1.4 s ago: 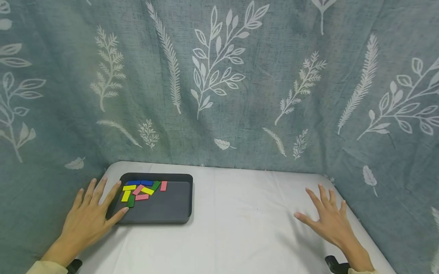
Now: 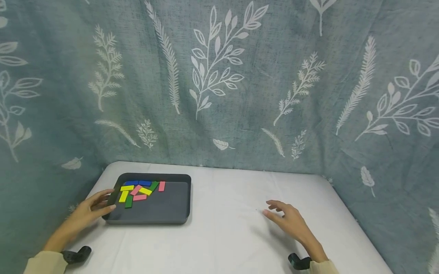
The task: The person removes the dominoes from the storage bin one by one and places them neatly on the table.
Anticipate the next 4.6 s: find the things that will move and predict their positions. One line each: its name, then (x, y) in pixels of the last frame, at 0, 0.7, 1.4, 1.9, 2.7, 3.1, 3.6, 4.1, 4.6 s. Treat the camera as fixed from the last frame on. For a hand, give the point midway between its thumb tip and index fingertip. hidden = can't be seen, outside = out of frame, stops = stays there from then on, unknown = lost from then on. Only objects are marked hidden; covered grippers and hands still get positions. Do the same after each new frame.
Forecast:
right hand: (268, 204) (257, 201) (233, 191) (211, 188) (183, 187) (177, 187) (171, 184) (169, 186) (169, 187)

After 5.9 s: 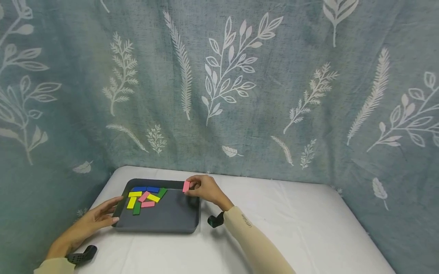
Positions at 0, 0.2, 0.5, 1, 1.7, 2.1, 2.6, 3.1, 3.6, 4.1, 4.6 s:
pink domino: (186, 186) (192, 187) (202, 187) (221, 193) (231, 197) stops
right hand: (192, 186) (198, 186) (208, 187) (225, 192) (236, 195) (235, 195) (234, 195) (232, 190) (218, 183) (202, 183) (185, 184)

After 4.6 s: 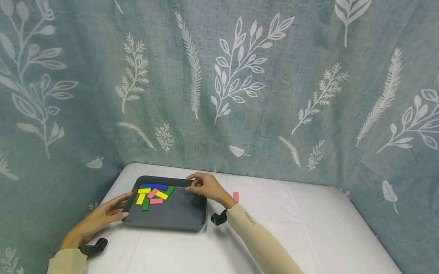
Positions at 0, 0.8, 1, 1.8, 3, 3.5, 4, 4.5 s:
green domino: (169, 190) (169, 190) (169, 190) (169, 190) (172, 194) (174, 193) (177, 193) (191, 190)
right hand: (193, 182) (176, 187) (175, 188) (172, 191) (176, 194) (181, 191) (184, 191) (197, 188)

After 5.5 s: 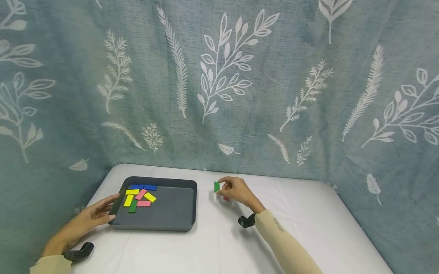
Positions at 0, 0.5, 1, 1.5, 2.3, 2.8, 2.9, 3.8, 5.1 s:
green domino: (217, 186) (231, 191) (237, 195) stops
right hand: (222, 186) (236, 190) (242, 193) (242, 192) (241, 192) (233, 186) (229, 184) (191, 177) (157, 192)

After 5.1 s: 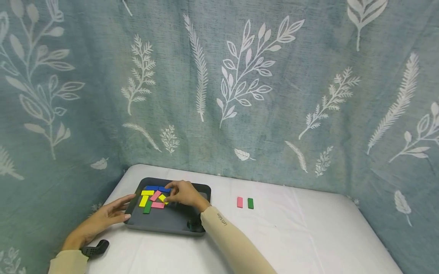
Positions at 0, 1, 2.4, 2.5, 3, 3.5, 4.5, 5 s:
yellow domino: (163, 199) (165, 199) (180, 190) (182, 189) (195, 187) (214, 189) (242, 193) (253, 198)
right hand: (172, 192) (171, 198) (187, 189) (189, 188) (201, 187) (219, 189) (247, 193) (257, 197)

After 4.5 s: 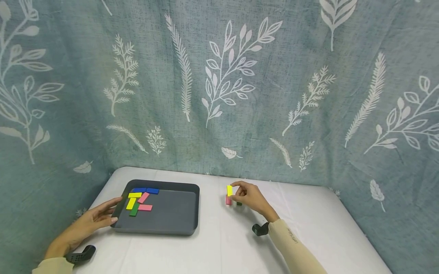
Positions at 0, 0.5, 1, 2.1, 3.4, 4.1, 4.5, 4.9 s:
yellow domino: (230, 190) (241, 194) (248, 199) stops
right hand: (235, 190) (245, 193) (253, 198) (252, 198) (213, 185) (186, 184) (175, 184) (168, 188)

